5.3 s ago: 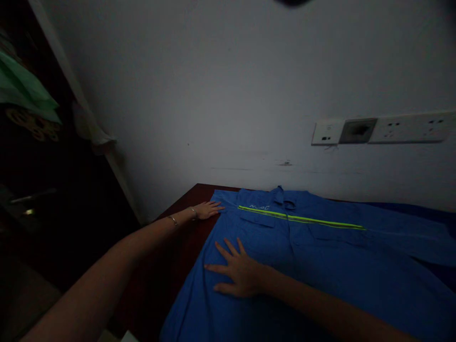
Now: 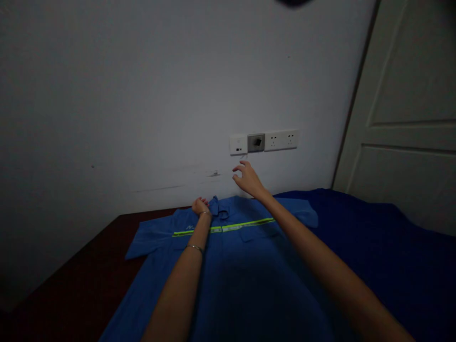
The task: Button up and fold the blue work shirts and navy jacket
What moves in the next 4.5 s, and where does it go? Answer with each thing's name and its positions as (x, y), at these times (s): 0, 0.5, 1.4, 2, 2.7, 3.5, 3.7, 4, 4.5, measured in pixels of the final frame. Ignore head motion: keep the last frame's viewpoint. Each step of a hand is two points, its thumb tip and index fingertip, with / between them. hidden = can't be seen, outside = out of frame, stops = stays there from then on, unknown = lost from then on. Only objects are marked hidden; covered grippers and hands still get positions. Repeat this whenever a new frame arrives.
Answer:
blue work shirt with reflective stripe: (227, 274) (226, 265) stops
left hand: (201, 200)/(202, 198) (196, 193)/(200, 191) (213, 203)/(213, 205) (219, 205)/(215, 207) (220, 206)/(217, 212) unknown
right hand: (236, 176)/(233, 171) (221, 193)/(218, 189) (225, 209)/(222, 206) (224, 213)/(222, 207) (224, 209)/(223, 209) (246, 200)/(248, 203) (247, 199)/(249, 203) (243, 208)/(243, 207) (240, 215)/(240, 208)

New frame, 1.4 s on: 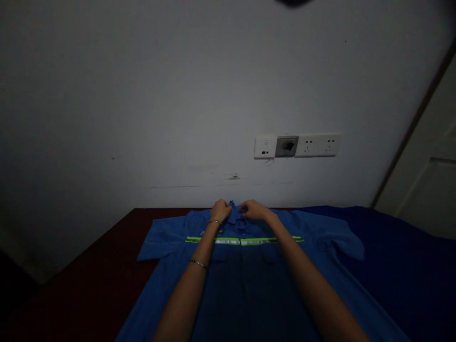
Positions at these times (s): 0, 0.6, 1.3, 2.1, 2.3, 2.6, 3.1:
left hand: (230, 208)/(229, 210) (237, 211)/(231, 213) (237, 212)/(233, 218) unknown
right hand: (243, 217)/(239, 213) (242, 222)/(240, 214) (242, 217)/(240, 217) (266, 209)/(268, 213) (268, 208)/(269, 212) (263, 218)/(262, 216) (260, 226)/(259, 218)

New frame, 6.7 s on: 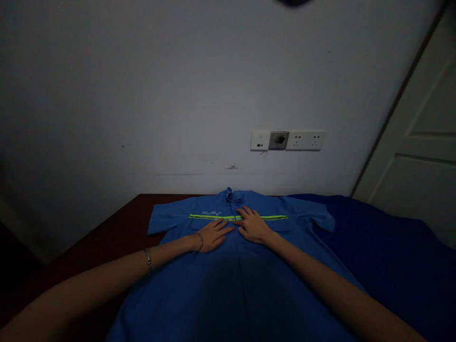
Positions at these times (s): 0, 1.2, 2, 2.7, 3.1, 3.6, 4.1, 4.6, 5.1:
blue work shirt with reflective stripe: (239, 262) (242, 271) (239, 259) (237, 252) (236, 253) (237, 254) (237, 251) (237, 248) (237, 246)
left hand: (225, 239)/(233, 229) (229, 232)/(234, 223) (210, 214)/(207, 206) (214, 197)/(207, 194) (215, 201)/(208, 196) (214, 202)/(208, 195) (230, 194)/(225, 188) (219, 193)/(219, 187) (212, 193)/(213, 189)
right hand: (239, 228)/(234, 223) (257, 335)/(234, 310) (287, 225)/(292, 214) (246, 192)/(245, 185) (235, 198)/(234, 193) (235, 203)/(234, 197) (241, 195)/(238, 194) (253, 193)/(249, 182) (258, 190)/(254, 184)

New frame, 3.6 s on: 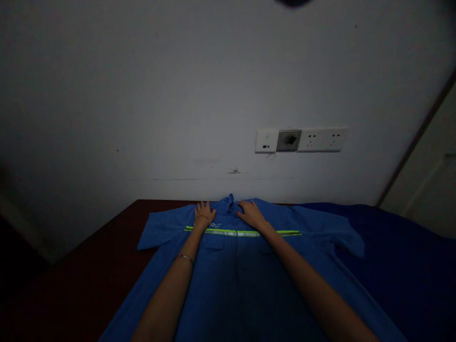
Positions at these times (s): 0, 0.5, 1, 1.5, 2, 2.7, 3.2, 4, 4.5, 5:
blue work shirt with reflective stripe: (239, 274) (239, 271) (239, 267) (239, 265) stops
left hand: (214, 210)/(208, 202) (232, 203)/(227, 195) (219, 200)/(220, 194) (211, 200)/(213, 196) (213, 205)/(214, 196) (223, 203)/(224, 202) (224, 201)/(224, 198) (216, 195)/(216, 195) (214, 192)/(215, 192) (217, 191)/(218, 192)
right hand: (237, 213)/(237, 205) (244, 204)/(241, 202) (257, 201)/(253, 188) (264, 198)/(260, 191) (265, 206)/(259, 191) (259, 203)/(257, 197) (253, 207)/(257, 202) (265, 198)/(262, 197) (267, 197)/(264, 196) (259, 206)/(260, 202)

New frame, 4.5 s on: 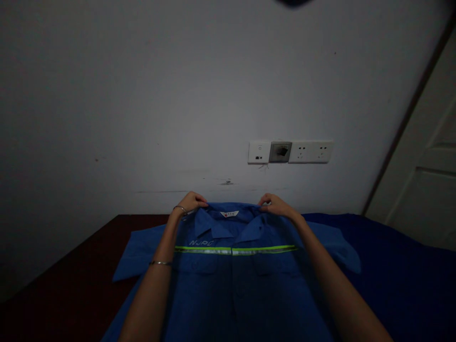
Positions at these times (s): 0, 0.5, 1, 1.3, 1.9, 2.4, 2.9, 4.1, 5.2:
left hand: (207, 206)/(207, 205) (209, 204)/(210, 204) (213, 215)/(210, 211) (211, 208)/(209, 208) (213, 203)/(213, 205) (214, 200)/(213, 201) (213, 201)/(211, 201) (242, 230)/(240, 228) (245, 216)/(245, 221)
right hand: (261, 210)/(258, 208) (253, 219)/(254, 215) (256, 213)/(255, 211) (256, 209)/(254, 207) (249, 206)/(245, 200) (218, 235)/(217, 220) (227, 231)/(224, 220) (258, 222)/(254, 216) (256, 223)/(253, 218)

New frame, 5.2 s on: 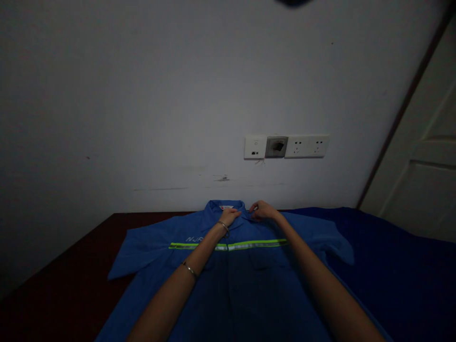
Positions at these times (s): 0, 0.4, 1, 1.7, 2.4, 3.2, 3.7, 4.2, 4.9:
blue work shirt with reflective stripe: (230, 282) (231, 282) (230, 282) (231, 281) (230, 282) (231, 287) (231, 287) (231, 287) (230, 292)
left hand: (242, 212)/(241, 217) (240, 212)/(241, 216) (214, 207)/(207, 207) (211, 206)/(210, 202) (207, 202)/(209, 200) (219, 188)/(223, 183) (236, 215)/(240, 212) (223, 230)/(231, 228) (180, 213)/(181, 214)
right hand: (253, 219)/(250, 214) (258, 228)/(253, 226) (239, 207)/(246, 207) (249, 201)/(250, 202) (246, 200)/(249, 201) (256, 167)/(253, 167) (253, 257)/(252, 240) (279, 237)/(274, 229) (241, 243)/(234, 238)

